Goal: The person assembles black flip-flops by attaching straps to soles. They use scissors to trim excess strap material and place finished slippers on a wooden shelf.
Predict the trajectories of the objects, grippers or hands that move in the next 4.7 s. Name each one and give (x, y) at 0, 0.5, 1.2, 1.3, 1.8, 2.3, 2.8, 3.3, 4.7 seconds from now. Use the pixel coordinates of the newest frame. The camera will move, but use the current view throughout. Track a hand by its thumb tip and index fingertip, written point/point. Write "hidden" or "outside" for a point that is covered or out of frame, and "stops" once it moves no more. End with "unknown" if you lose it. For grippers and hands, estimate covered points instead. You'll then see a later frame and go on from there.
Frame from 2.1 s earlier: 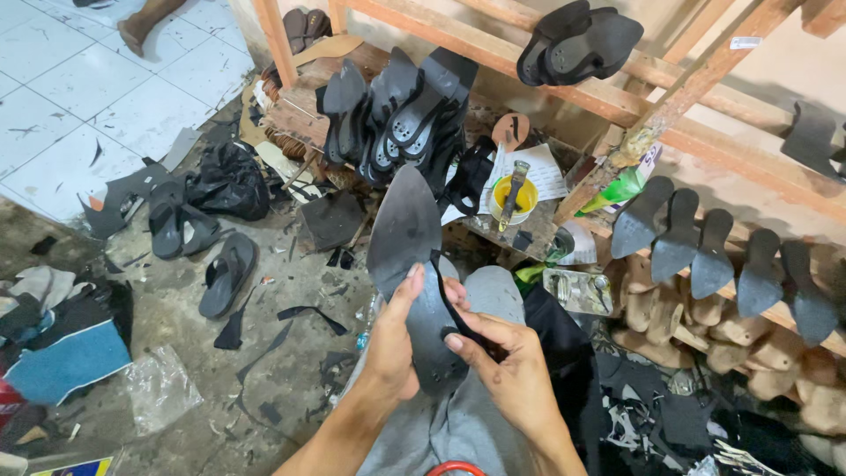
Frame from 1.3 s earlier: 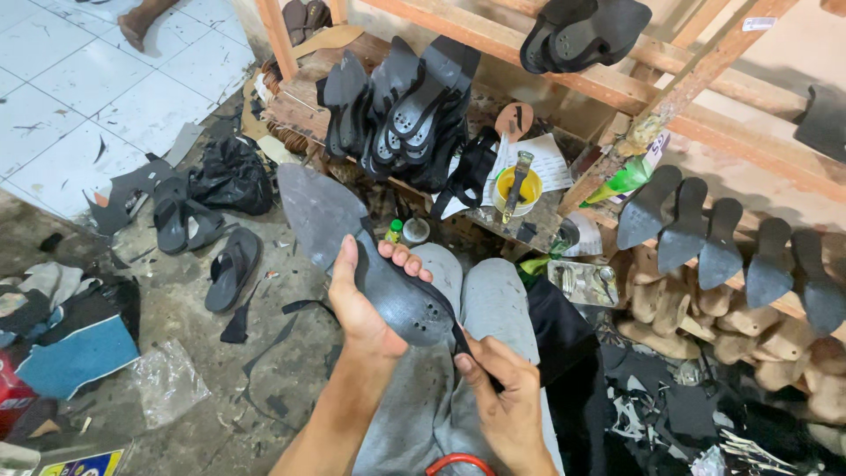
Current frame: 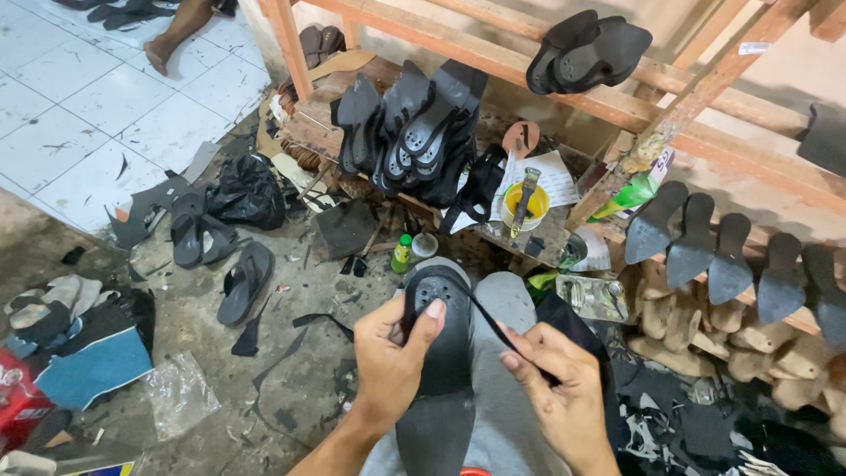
black pointed shoe sole: (438, 377) (448, 381) (432, 366) (433, 367) (424, 362) (457, 365) (454, 359) (411, 310) (415, 327)
long black strap strip: (502, 337) (500, 357) (499, 365) (500, 366) (492, 368) (551, 348) (530, 347) (517, 339) (517, 339)
red-handled scissors: (473, 472) (473, 472) (473, 472) (473, 472) (473, 472) (473, 472) (473, 472) outside (513, 392)
left hand: (436, 306)/(441, 306) (437, 285)/(446, 294) (391, 275)/(440, 298) (391, 274)/(442, 300) (380, 287)/(426, 307) (440, 331)/(472, 344) (470, 336)/(473, 354) (419, 275)/(438, 303) (438, 318)/(458, 291)
right hand: (502, 356)/(499, 325) (469, 353)/(476, 324) (476, 365)/(467, 351) (474, 368)/(465, 352) (465, 376)/(458, 350) (516, 352)/(493, 326) (495, 329)/(492, 311) outside (493, 424)/(510, 391)

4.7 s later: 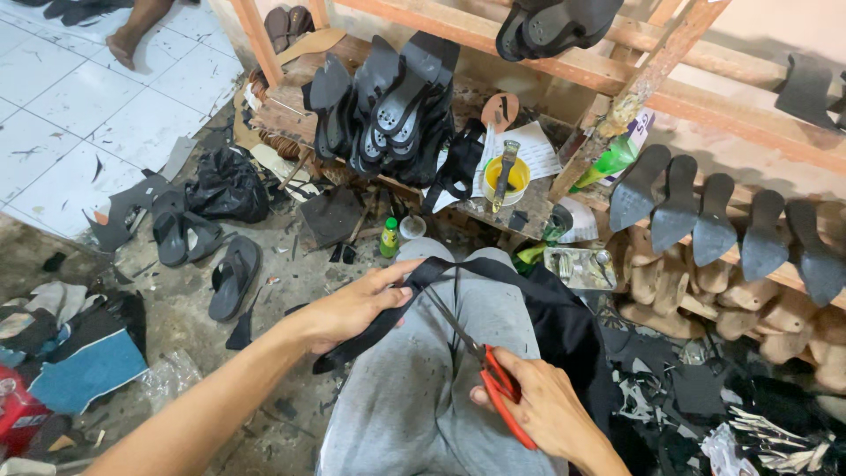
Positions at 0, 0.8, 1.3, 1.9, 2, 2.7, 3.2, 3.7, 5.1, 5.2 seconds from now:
black pointed shoe sole: (390, 307) (373, 324) (382, 273) (437, 292) (440, 294) (449, 298) (421, 270) (361, 242) (412, 315) (412, 315)
red-handled scissors: (486, 364) (467, 344) (462, 455) (472, 454) stops
left hand: (412, 296)/(432, 268) (404, 299)/(387, 248) (367, 263)/(396, 238) (430, 301)/(444, 267) (428, 292)/(453, 264) (442, 315)/(447, 279) (402, 268)/(408, 251) (336, 244)/(340, 234) (403, 254)/(410, 260) (402, 254)/(409, 259)
right hand: (474, 397)/(491, 364) (462, 368)/(471, 358) (466, 429)/(455, 418) (445, 302)/(446, 302) (441, 300)/(444, 299) (464, 250)/(468, 236) (441, 255)/(433, 256) (421, 306)/(411, 300) (433, 302)/(422, 295) (435, 308)/(425, 307)

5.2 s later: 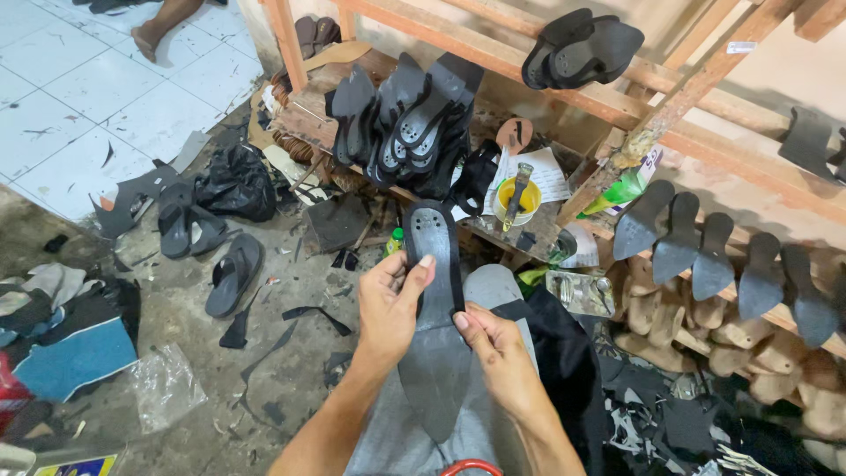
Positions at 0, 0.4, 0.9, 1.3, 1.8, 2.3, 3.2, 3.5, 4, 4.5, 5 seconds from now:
black pointed shoe sole: (434, 321) (454, 268) (434, 307) (401, 270) (439, 375) (446, 337) (446, 268) (411, 283) (419, 304) (441, 329) (443, 290)
left hand: (429, 260)/(435, 266) (396, 280)/(381, 230) (434, 265)/(432, 234) (390, 229)/(384, 201) (420, 299)/(455, 332) (432, 308)/(438, 306) (422, 298)/(434, 295) (389, 264)/(404, 253) (409, 288)/(421, 267) (439, 320)/(449, 299) (435, 293)/(437, 246)
right hand: (456, 316)/(444, 315) (468, 337)/(463, 308) (468, 289)/(457, 304) (439, 331)/(430, 346) (513, 298)/(508, 307) (484, 262)/(476, 255) (463, 315)/(456, 315) (432, 332)/(434, 314) (438, 326)/(434, 327) (484, 273)/(482, 274) (493, 293)/(466, 292)

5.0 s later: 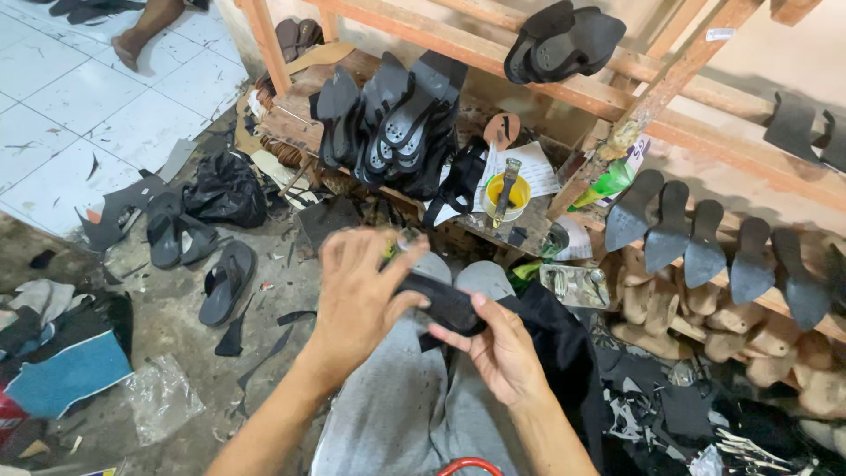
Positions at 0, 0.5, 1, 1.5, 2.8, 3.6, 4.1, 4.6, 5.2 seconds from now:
black pointed shoe sole: (426, 294) (423, 308) (425, 304) (441, 295) (519, 22) (510, 27) stops
black pointed shoe sole: hidden hidden hidden hidden outside outside (674, 158) (386, 294) (377, 316)
long black strap strip: (497, 309) (497, 309) (497, 309) (497, 309) (487, 317) outside outside (558, 312) (474, 320)
left hand: (419, 297)/(418, 249) (396, 276)/(404, 256) (420, 289)/(417, 265) (382, 252)/(421, 248) (525, 23)/outside (667, 270)/(695, 268) (561, 267)/(579, 223) (384, 282)/(371, 249) (378, 277)/(404, 276)
right hand: (480, 293)/(453, 292) (450, 330)/(446, 331) (456, 310)/(452, 315) (463, 318)/(437, 311) (489, 310)/(496, 308) outside (812, 264)/(779, 291) (555, 298)/(541, 267) (484, 317)/(467, 297)

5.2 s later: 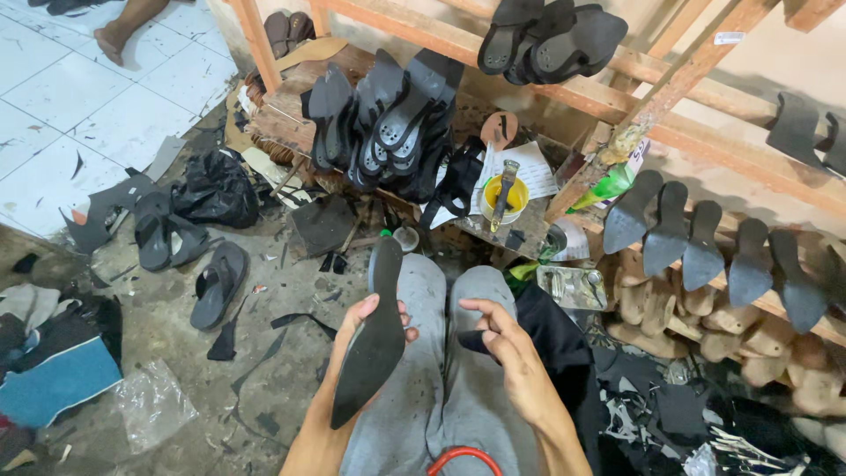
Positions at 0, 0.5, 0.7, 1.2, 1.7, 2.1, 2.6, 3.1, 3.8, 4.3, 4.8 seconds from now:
black pointed shoe sole: (374, 333) (411, 304) (408, 313) (403, 310) (418, 330) (433, 318) (407, 314) (480, 356) (424, 353) (405, 349) (396, 322)
long black strap strip: (476, 341) (477, 333) (482, 327) (523, 313) (503, 316) (519, 305) (698, 254) (562, 281) (530, 268) (461, 309) (454, 331)
left hand: (374, 294)/(401, 291) (407, 316)/(402, 278) (408, 312)/(401, 277) (379, 317)/(390, 306) (402, 315)/(404, 283) (416, 300)/(420, 271) (390, 299)/(398, 278) (481, 351)/(513, 331) (415, 338)/(448, 304) (385, 334)/(409, 291) (390, 309)/(369, 269)
right hand: (485, 335)/(467, 313) (487, 330)/(487, 325) (492, 327)/(484, 316) (506, 325)/(516, 289) (490, 321)/(508, 303) (509, 310)/(511, 298) (695, 253)/(704, 250) (548, 216)/(538, 231) (521, 252)/(501, 217) (467, 325)/(466, 302) (447, 337)/(452, 313)

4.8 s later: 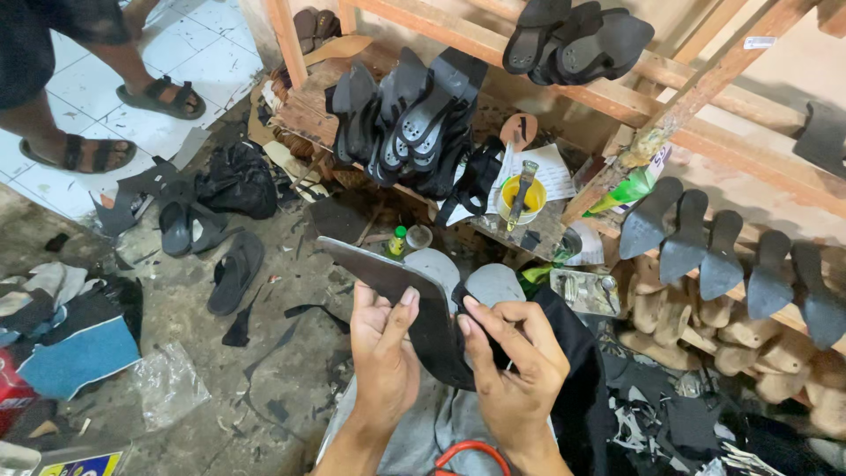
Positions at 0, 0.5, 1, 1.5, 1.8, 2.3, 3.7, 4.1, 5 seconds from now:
black pointed shoe sole: (416, 307) (415, 306) (423, 320) (426, 303) (423, 301) (407, 289) (367, 267) (366, 304) (444, 376)
long black strap strip: (473, 317) (471, 332) (492, 331) (467, 321) (472, 327) (468, 329) (461, 328) (487, 343) (515, 310)
left hand: (412, 293)/(393, 255) (409, 297)/(395, 261) (435, 306)/(407, 271) (411, 288)/(434, 283) (417, 275)/(454, 280) (413, 266)/(439, 275) (376, 250)/(399, 256) (383, 286)/(414, 275) (456, 321)/(457, 326)
right hand: (466, 322)/(472, 299) (453, 327)/(457, 302) (456, 322)/(460, 311) (430, 335)/(480, 262) (443, 344)/(477, 280) (474, 350)/(467, 321) (477, 363)/(475, 338) (474, 336)/(472, 311) (538, 340)/(529, 312)

